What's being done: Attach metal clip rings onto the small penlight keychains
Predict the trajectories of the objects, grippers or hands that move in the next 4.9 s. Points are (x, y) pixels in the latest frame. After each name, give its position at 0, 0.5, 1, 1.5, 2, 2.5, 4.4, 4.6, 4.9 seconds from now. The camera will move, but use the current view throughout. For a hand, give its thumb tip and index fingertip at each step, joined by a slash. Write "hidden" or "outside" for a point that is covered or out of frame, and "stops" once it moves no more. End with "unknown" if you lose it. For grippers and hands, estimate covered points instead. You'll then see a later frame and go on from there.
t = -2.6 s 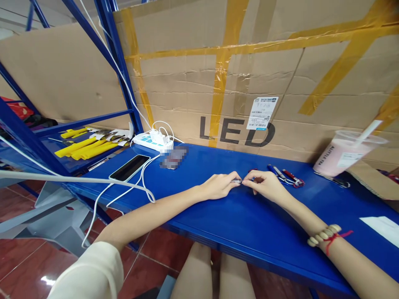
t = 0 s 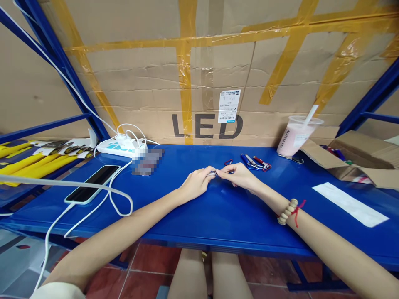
silver penlight keychain: (213, 173) (211, 178) (215, 171) (203, 163) (202, 166) (198, 164) (198, 166) stops
silver-blue carabiner clip: (223, 172) (224, 175) (228, 173) (232, 171) stops
left hand: (214, 175)/(217, 174) (215, 179)/(213, 182) (211, 172)/(218, 172) (207, 163)/(208, 165) (209, 164)/(209, 167) (205, 162)/(206, 162) (204, 166)/(201, 165) (204, 166)/(201, 165) (205, 167)/(201, 169)
right hand: (214, 172)/(217, 177) (217, 175)/(219, 178) (208, 172)/(217, 189) (236, 153)/(235, 155) (236, 156)/(230, 149) (228, 158)/(224, 160) (373, 145)/(374, 149) (333, 142)/(334, 138) (244, 169)/(240, 165)

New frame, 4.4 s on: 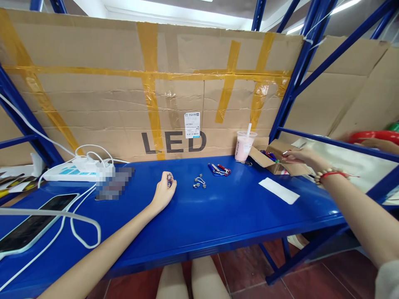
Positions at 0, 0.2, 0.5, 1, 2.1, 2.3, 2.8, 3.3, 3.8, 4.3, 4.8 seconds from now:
silver penlight keychain: (170, 180) (169, 182) (170, 182) (171, 184) (180, 189) (180, 189) (185, 185) (178, 179) (174, 185) stops
silver-blue carabiner clip: (199, 180) (199, 180) (199, 180) (199, 180) (199, 180) (199, 180) (199, 180) (199, 180) (200, 180) (199, 178) (197, 169)
left hand: (175, 180)/(172, 179) (175, 180)/(172, 179) (176, 181)/(173, 183) (177, 183)/(174, 188) (187, 190)/(183, 192) (188, 192)/(184, 191) (186, 186)/(188, 193) (180, 177)/(181, 185) (177, 182)/(179, 189) stops
right hand: (283, 150)/(284, 152) (264, 149)/(264, 146) (210, 177)/(206, 174) (196, 181)/(197, 182) (187, 182)/(185, 182) (186, 183)/(185, 184) (186, 188)/(192, 175) (204, 165)/(205, 163) (199, 180)/(201, 179) (201, 181)/(200, 178) (198, 170)/(196, 171)

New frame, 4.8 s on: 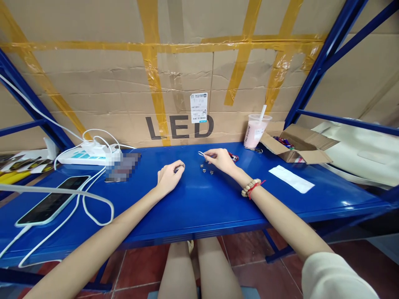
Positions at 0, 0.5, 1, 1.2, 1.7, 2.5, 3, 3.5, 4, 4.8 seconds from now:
silver-blue carabiner clip: (203, 154) (192, 163) (194, 165) (194, 167) (193, 168) (194, 164) (195, 167) (194, 168) (192, 168) (189, 167)
left hand: (181, 166)/(183, 171) (180, 166)/(183, 170) (184, 167)/(190, 164) (184, 166)/(191, 169) (184, 167)/(190, 169) (186, 166)/(189, 169) (185, 168)/(191, 169) (186, 167)/(189, 169) (185, 167)/(187, 168) (183, 164)/(186, 167)
right hand: (204, 156)/(202, 157) (194, 165)/(194, 166) (193, 168)/(193, 168) (192, 170)/(193, 169) (192, 171)/(189, 169) (194, 167)/(190, 160) (192, 168)/(188, 167) (191, 169)/(187, 169) (191, 170)/(185, 168) (192, 168)/(182, 163)

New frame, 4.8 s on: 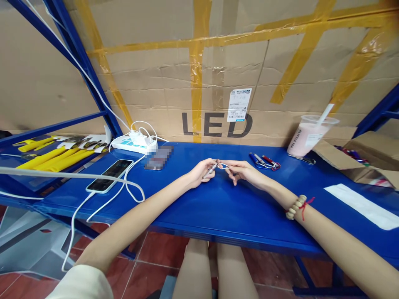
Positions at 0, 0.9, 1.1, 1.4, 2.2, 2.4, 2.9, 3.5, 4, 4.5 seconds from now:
left hand: (217, 162)/(220, 165) (218, 162)/(219, 165) (218, 163)/(219, 166) (220, 164)/(221, 166) (218, 164)/(220, 160) (218, 163)/(219, 163) (216, 162)/(217, 162) (223, 167)/(223, 166) (226, 164)/(224, 161) (223, 164)/(221, 157)
right hand: (226, 168)/(215, 161) (222, 170)/(217, 160) (219, 171)/(216, 161) (220, 172)/(216, 166) (221, 169)/(221, 169) (222, 170)/(222, 170) (224, 169)/(222, 168) (223, 165)/(220, 164) (225, 165)/(222, 168) (223, 169)/(216, 161)

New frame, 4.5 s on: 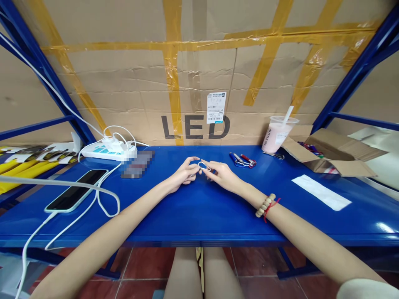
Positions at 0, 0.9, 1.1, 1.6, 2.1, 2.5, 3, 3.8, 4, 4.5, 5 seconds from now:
silver penlight keychain: (195, 170) (201, 172) (201, 172) (204, 175) (208, 173) (208, 181) (204, 169) (206, 171) (208, 172) stops
silver-blue carabiner clip: (204, 166) (209, 178) (210, 179) (211, 182) (213, 181) (224, 176) hidden hidden hidden hidden (221, 180)
left hand: (203, 166)/(201, 160) (206, 175)/(208, 167) (205, 176)/(209, 170) (204, 176)/(212, 176) (210, 177)/(217, 176) (211, 180)/(215, 180) (207, 165)/(203, 164) (205, 170)/(205, 171) (206, 171)/(206, 173) (208, 175)/(208, 177) (205, 174)/(205, 175)
right hand: (203, 171)/(197, 164) (203, 172)/(194, 174) (205, 173)/(198, 176) (204, 173)/(200, 174) (207, 155)/(197, 161) (208, 157)/(210, 186) (201, 160)/(212, 181) (203, 162)/(211, 176) (207, 157)/(210, 178) (208, 158)/(215, 182) (205, 172)/(215, 179)

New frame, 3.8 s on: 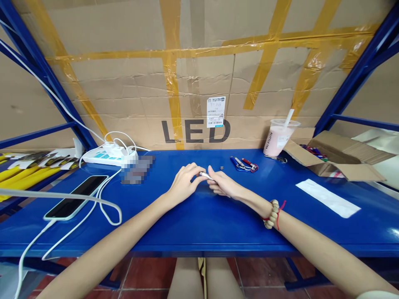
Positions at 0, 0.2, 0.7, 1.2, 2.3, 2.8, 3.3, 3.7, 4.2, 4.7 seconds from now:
silver penlight keychain: (206, 176) (208, 178) (211, 184) (210, 181) (200, 183) (200, 184) (199, 183) (199, 182) (198, 184) (199, 186)
left hand: (206, 175)/(205, 176) (206, 177)/(206, 178) (208, 181)/(209, 183) (206, 179)/(206, 181) (188, 155)/(205, 161) (190, 157)/(206, 162) stops
right hand: (203, 168)/(212, 182) (207, 162)/(211, 183) (208, 163)/(216, 188) (206, 177)/(216, 185) (200, 181)/(209, 192) (199, 180)/(210, 193) (199, 180)/(211, 193) (200, 179)/(209, 192) (198, 182)/(208, 194) (200, 178)/(210, 193)

